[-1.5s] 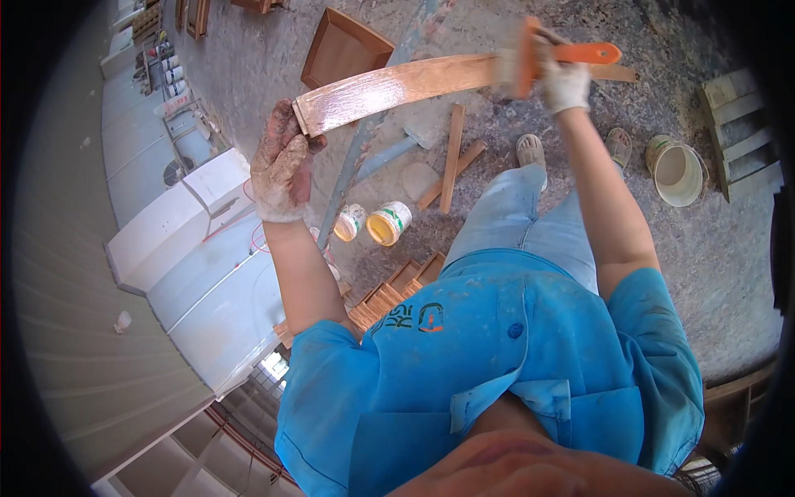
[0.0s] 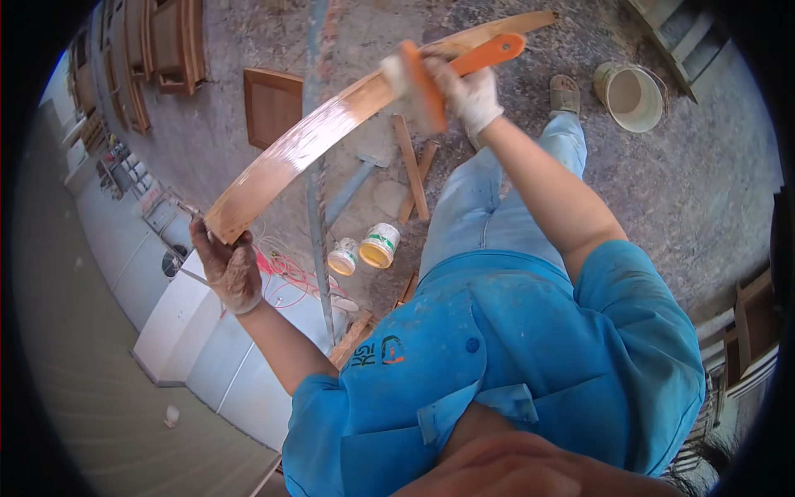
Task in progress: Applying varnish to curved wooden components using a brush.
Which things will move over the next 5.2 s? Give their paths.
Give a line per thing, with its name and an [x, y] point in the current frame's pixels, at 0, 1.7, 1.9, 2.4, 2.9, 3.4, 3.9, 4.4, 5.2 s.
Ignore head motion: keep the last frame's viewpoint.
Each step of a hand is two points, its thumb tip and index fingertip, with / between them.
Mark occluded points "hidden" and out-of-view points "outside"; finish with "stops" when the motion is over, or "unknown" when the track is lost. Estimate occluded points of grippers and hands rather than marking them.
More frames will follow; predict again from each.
wide brush with orange handle: [441, 77] [575, 60] [566, 40] [520, 32] [249, 238] [536, 65] [516, 23] [550, 13] outside
long curved wooden strip: [354, 106] [442, 40] [440, 50] [413, 63] [400, 50] [413, 4] [392, 31] [391, 33] outside
left hand: [244, 248]/[201, 217] [177, 237]/[146, 206] [200, 223]/[193, 213] [184, 253]/[166, 239] [182, 208]/[144, 200] [124, 187]/[119, 170] [103, 190]/[101, 194] [114, 161]/[122, 160] [117, 11]/[131, 6]
right hand: [429, 68]/[426, 57] [587, 58]/[581, 55] [565, 33]/[567, 35] [509, 31]/[512, 24] [260, 234]/[244, 198] [536, 55]/[527, 46] [526, 17]/[523, 13] [537, 13]/[543, 21] outside

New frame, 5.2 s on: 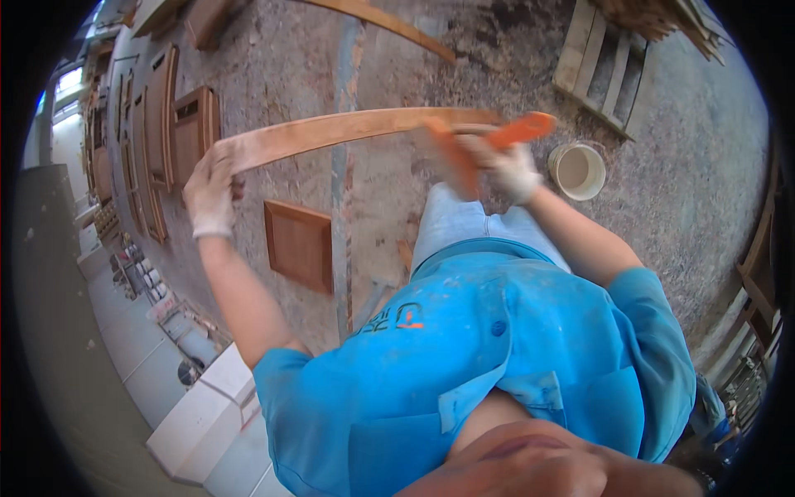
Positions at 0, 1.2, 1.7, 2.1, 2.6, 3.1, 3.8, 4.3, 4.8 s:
wide brush with orange handle: [478, 149] [620, 324] [611, 336] [614, 352] [633, 296] [647, 277] outside outside outside
long curved wooden strip: [354, 125] [308, 30] [319, 26] [328, 30] [331, 33] [312, 33] stops
left hand: [222, 153]/[225, 149] [183, 11]/[177, 8] [184, 8]/[179, 9] [194, 13]/[195, 19] [190, 19]/[179, 19] [286, 147]/[292, 149] [338, 249]/[334, 244] [308, 240]/[310, 237] [332, 219]/[334, 216]
right hand: [474, 147]/[467, 140] [616, 304]/[610, 307] [612, 325]/[607, 328] [612, 331]/[607, 334] [639, 288]/[633, 288] [644, 268]/[640, 268] outside outside outside

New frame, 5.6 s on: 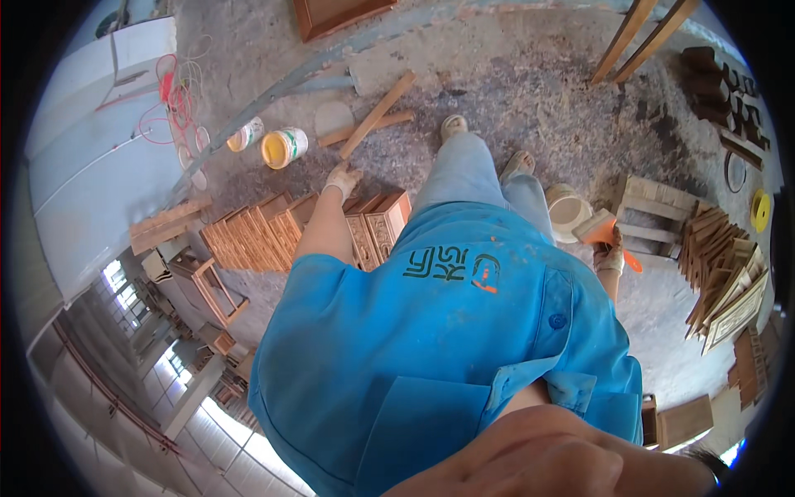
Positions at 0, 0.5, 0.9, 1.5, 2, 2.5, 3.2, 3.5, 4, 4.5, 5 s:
wide brush with orange handle: [606, 236] [574, 264] [578, 275] [571, 231] [561, 222] [530, 146] [517, 120] [467, 120] [482, 117] [496, 115] [567, 218]
curved wooden slat: [378, 113] [378, 113] [404, 81] [401, 109] [507, 113] [491, 108] [477, 104] [492, 111] [477, 108] [496, 108] [511, 100]
left hand: [366, 174]/[360, 168] [389, 122]/[373, 106] [409, 87]/[396, 72] [421, 105]/[419, 89] [492, 135]/[495, 105] [474, 112]/[470, 97] [443, 87]/[441, 87] [435, 82]/[451, 92] [432, 87]/[443, 96] [438, 83]/[441, 86] [487, 104]/[490, 92]
right hand: [618, 233]/[612, 230] [584, 263]/[583, 263] [583, 269]/[588, 269] [567, 220]/[569, 223] [563, 224]/[563, 219] [540, 147]/[538, 141] [515, 123]/[519, 119] [471, 120]/[476, 111] [561, 143]/[563, 145] [497, 122]/[505, 112] [569, 214]/[570, 213]

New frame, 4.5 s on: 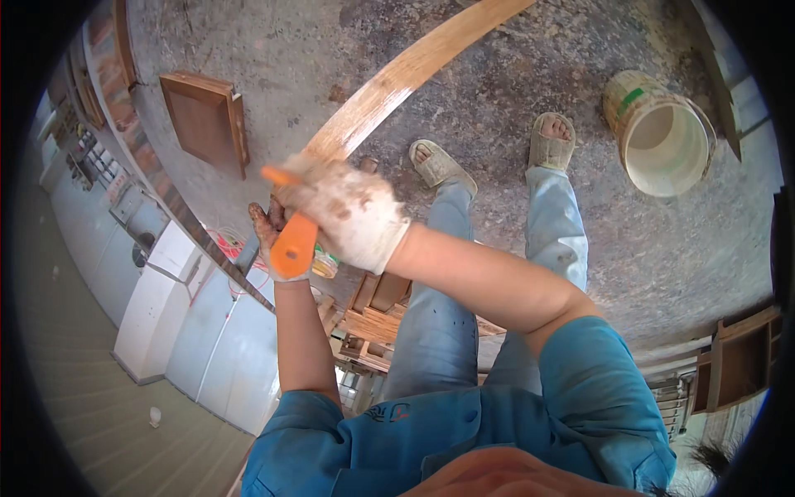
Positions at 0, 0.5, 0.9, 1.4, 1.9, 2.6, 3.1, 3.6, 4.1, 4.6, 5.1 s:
wide brush with orange handle: [292, 211] [657, 143] [640, 130] [617, 147] [562, 45] [340, 152] [442, 68] [416, 94] [541, 39] [466, 136] [533, 56]
curved wooden slat: [404, 72] [395, 62] [444, 68] [401, 81] [391, 76] [392, 80] [367, 100] [344, 119] [380, 90] [421, 85] [405, 117]
left hand: [254, 207]/[270, 191] [267, 214]/[254, 182] [279, 257]/[259, 202] [266, 210]/[248, 174] [262, 188]/[252, 170] [219, 201]/[259, 169] [217, 211]/[252, 175] [238, 213]/[255, 181] [274, 197]/[272, 177] [279, 211]/[270, 182] [294, 240]/[294, 225]
right hand: [323, 199]/[299, 183] [656, 135]/[656, 127] [635, 137]/[640, 124] [630, 151]/[627, 137] [540, 34]/[533, 36] [343, 159]/[330, 146] [428, 83]/[427, 68] [413, 86]/[412, 78] [542, 5]/[543, 2] [467, 128]/[449, 110] [548, 42]/[547, 38]

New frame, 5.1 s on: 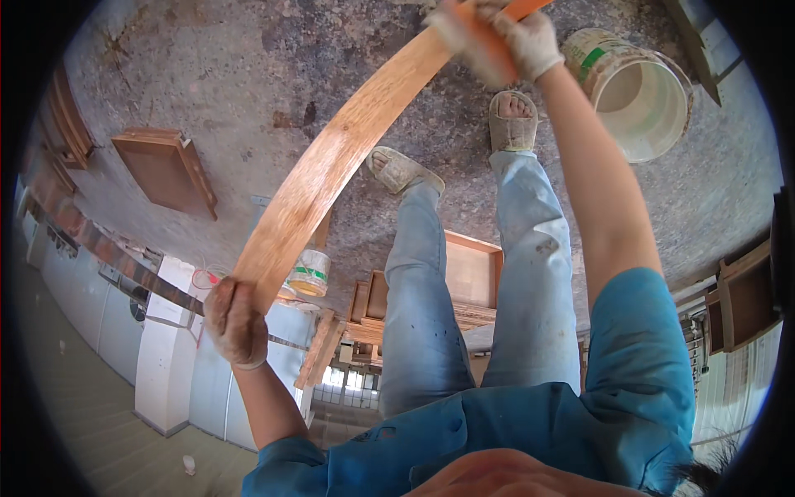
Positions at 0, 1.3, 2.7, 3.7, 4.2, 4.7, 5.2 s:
wide brush with orange handle: [482, 35] [665, 270] [578, 132] [556, 116] [581, 122] [685, 201] [692, 183]
curved wooden slat: [342, 143] [521, 147] hidden hidden hidden hidden hidden
curved wooden slat: [322, 232] [322, 232] [322, 232] [322, 232] [322, 232] [322, 232] [328, 212]
left hand: [258, 295]/[252, 285] [294, 371]/[327, 382] unknown
right hand: [497, 16]/[496, 11] [670, 261]/[666, 239] [576, 120]/[577, 105] [556, 106]/[557, 89] [580, 111]/[578, 93] [699, 198]/[698, 183] [698, 174]/[701, 167]

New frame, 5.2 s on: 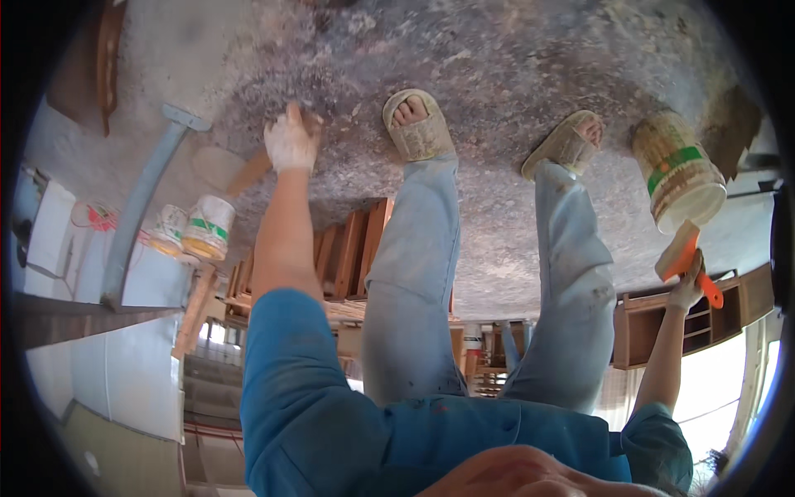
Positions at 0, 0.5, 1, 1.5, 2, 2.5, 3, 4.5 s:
wide brush with orange handle: [686, 258] [678, 176] [675, 200] [661, 185] [654, 61] outside [638, 68] [669, 170]
curved wooden slat: [271, 157] [275, 202] [610, 67] [477, 31] [415, 23] [480, 19] [434, 19] [578, 19]
right hand: [695, 256]/[695, 250] [668, 165]/[665, 167] [667, 203]/[671, 193] [683, 194]/[670, 161] [645, 45]/[641, 42] [449, 456]/outside [637, 64]/[635, 52] [661, 160]/[658, 156]

